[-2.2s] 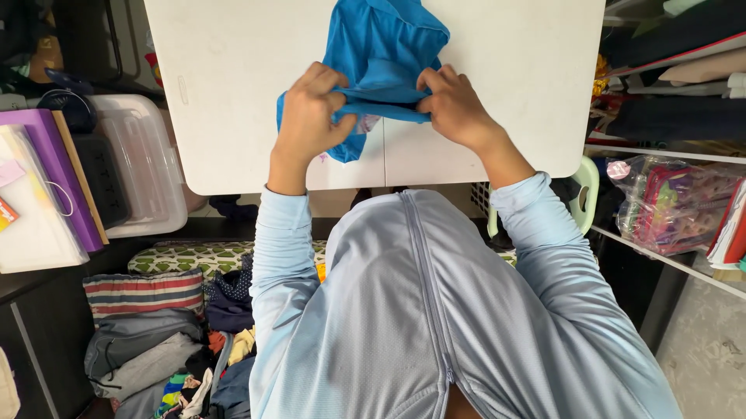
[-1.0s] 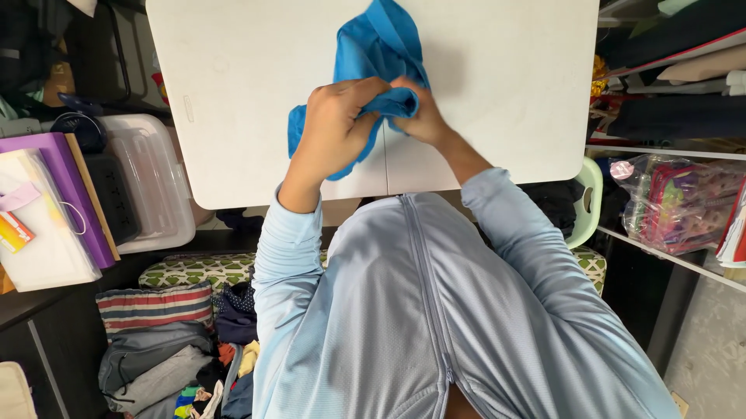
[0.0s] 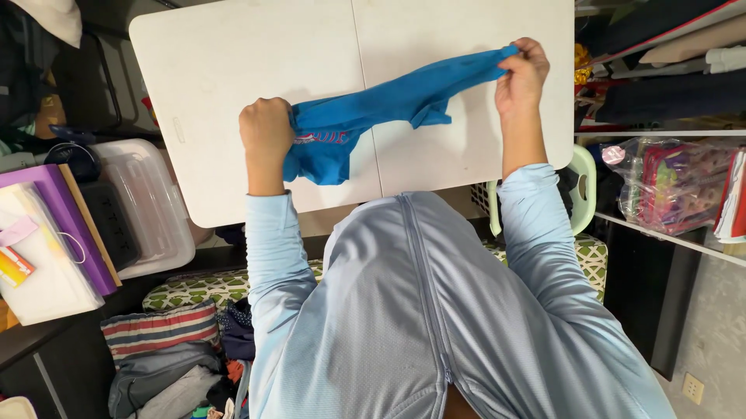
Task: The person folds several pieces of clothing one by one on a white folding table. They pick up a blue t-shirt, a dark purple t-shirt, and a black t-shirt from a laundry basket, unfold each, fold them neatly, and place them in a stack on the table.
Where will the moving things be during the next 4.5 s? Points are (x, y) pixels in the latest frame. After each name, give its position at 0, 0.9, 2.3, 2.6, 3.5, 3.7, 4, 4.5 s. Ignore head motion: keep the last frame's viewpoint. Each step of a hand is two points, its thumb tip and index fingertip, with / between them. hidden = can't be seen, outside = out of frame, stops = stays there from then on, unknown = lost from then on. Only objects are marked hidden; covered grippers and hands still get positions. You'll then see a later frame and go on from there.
blue t-shirt: (379, 107) (389, 105) (413, 129) (410, 131) (403, 127) (366, 113) (341, 109) (392, 104)
left hand: (278, 120)/(284, 116) (271, 98)/(274, 89) (469, 58)/(449, 55) (465, 105)/(444, 92) (381, 126)/(373, 115) (313, 78)/(311, 77) (267, 35)/(270, 39) (279, 137)/(277, 98)
right hand: (506, 63)/(518, 42) (525, 37)/(528, 42) (438, 103)/(454, 70) (444, 120)/(453, 104) (443, 140)/(446, 136) (455, 177)/(439, 169) (439, 188)/(424, 167) (538, 103)/(541, 85)

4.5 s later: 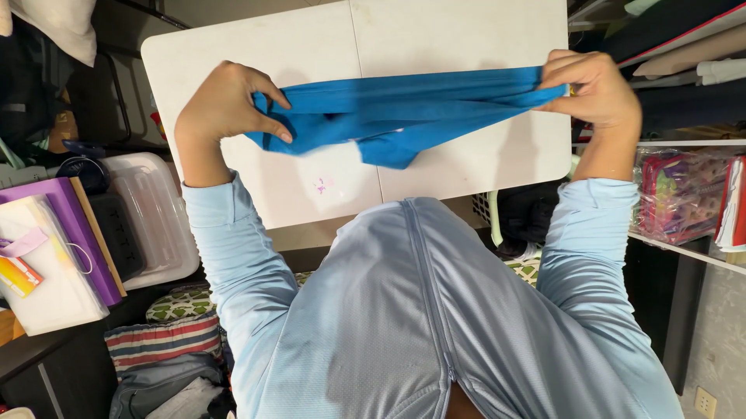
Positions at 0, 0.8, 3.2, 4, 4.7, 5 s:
blue t-shirt: (394, 113) (415, 100) (404, 54) (403, 117) (404, 126) (404, 117)
left hand: (287, 143)/(286, 107) (290, 77)/(278, 68) (236, 40)/(242, 58) (359, 177)/(357, 168) (358, 182)/(373, 174) (390, 182)/(386, 165)
right hand: (535, 112)/(537, 96) (581, 68)/(602, 68) (587, 148)/(601, 117) (458, 171)/(464, 164) (431, 172)/(420, 170) (384, 145)/(380, 142)

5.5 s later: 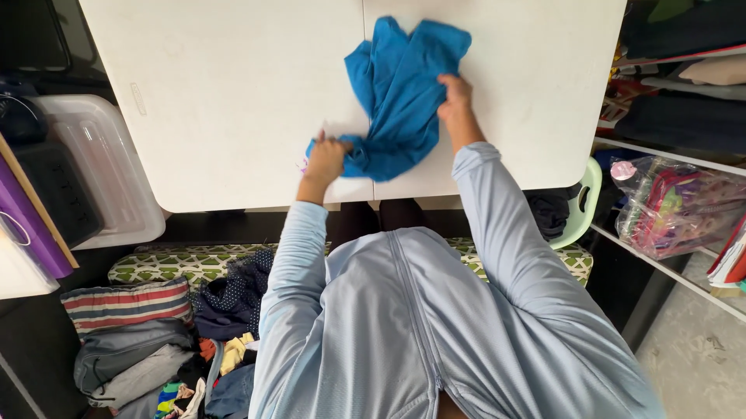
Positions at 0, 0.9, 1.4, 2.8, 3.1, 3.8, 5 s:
blue t-shirt: (399, 99) (394, 114) (376, 119) (394, 112) (396, 113) (435, 75) (441, 112)
left hand: (339, 163)/(349, 151) (367, 120)/(374, 109) (428, 110)/(424, 94) (395, 123)/(400, 114) (406, 82)/(399, 77) (408, 97)/(413, 93) (398, 103)/(400, 102)
right hand: (434, 64)/(437, 54) (466, 91)/(480, 79) (479, 102)/(489, 94) (455, 113)/(454, 95) (455, 83)/(464, 79) (494, 81)/(497, 75) (536, 100)/(570, 61)

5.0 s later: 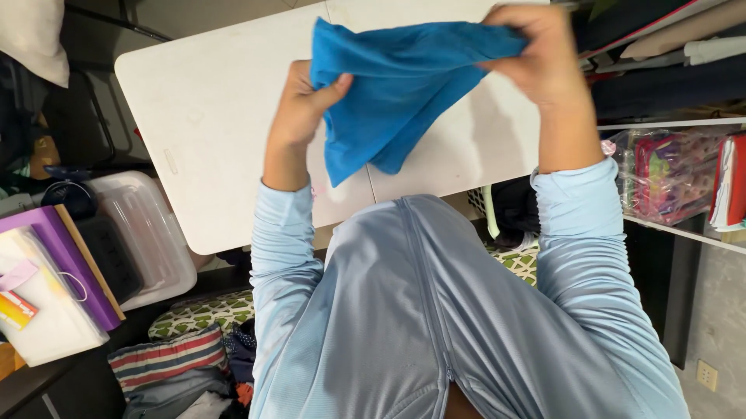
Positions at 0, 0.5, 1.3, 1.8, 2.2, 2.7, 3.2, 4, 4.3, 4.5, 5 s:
blue t-shirt: (390, 84) (393, 71) (386, 111) (390, 124) (385, 113) (394, 149) (393, 142) (389, 120) (387, 115) (387, 115) (388, 129)
left hand: (352, 78)/(355, 80) (306, 41)/(340, 16) (359, 191)/(373, 179) (360, 140)/(367, 142) (372, 148)/(374, 142) (382, 199)/(373, 185) (366, 133)/(348, 116) (351, 103)/(349, 104) (394, 125)/(392, 105) (390, 129)/(377, 107) (356, 115)/(352, 119)
right hand: (469, 63)/(481, 24) (481, 10)/outside (465, 176)/(461, 164) (429, 113)/(419, 116) (406, 146)/(405, 138) (430, 182)/(432, 179) (411, 111)/(418, 117) (423, 82)/(422, 87) (389, 120)/(392, 99) (398, 116)/(414, 91) (409, 105)/(417, 112)

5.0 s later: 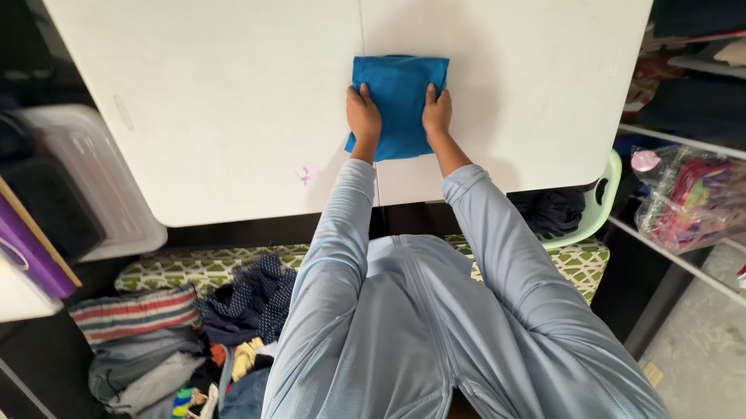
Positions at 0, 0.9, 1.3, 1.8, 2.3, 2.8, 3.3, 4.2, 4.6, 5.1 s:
blue t-shirt: (399, 106) (215, 160) (182, 152) (132, 217) stops
dark purple t-shirt: (554, 214) (554, 214) (554, 214) (554, 214) (554, 214) (554, 214) (554, 214) (502, 189) (508, 185) (543, 237)
left hand: (361, 78)/(355, 81) (161, 159)/(157, 152) (128, 152)/(128, 146) (139, 156)/(118, 137) (176, 162)/(140, 144) (290, 205)/(286, 178) (484, 247)/(487, 235) (510, 198)/(511, 188) (507, 194)/(515, 179) (504, 232)/(506, 209)
right hand: (429, 77)/(436, 85) (245, 127)/(243, 132) (202, 118)/(211, 135) (180, 150)/(191, 124) (184, 161)/(180, 118) (291, 202)/(311, 178) (469, 233)/(490, 226) (498, 195)/(507, 190) (529, 194)/(538, 198) (661, 309)/(669, 315)

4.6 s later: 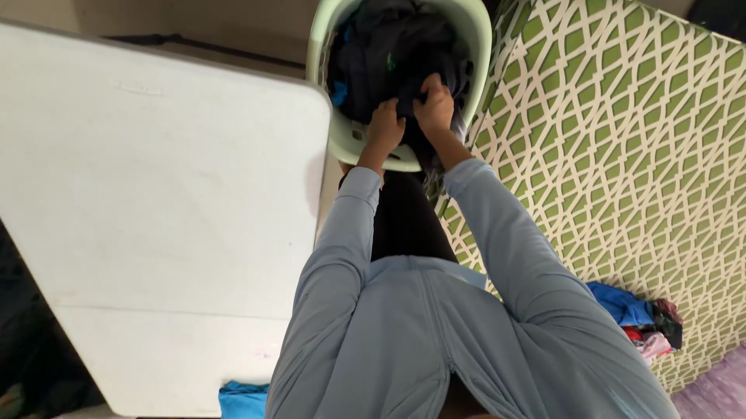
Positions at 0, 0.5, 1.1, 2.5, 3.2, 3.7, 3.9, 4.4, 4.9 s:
dark purple t-shirt: (410, 99) (428, 154) (200, 415) outside outside outside outside outside outside
left hand: (408, 115)/(399, 94) (414, 173)/(402, 144) (204, 403)/(210, 350) (189, 387)/(183, 365) outside outside outside outside outside
right hand: (414, 94)/(424, 85) (461, 189)/(494, 174) outside outside outside outside outside outside outside/(100, 417)

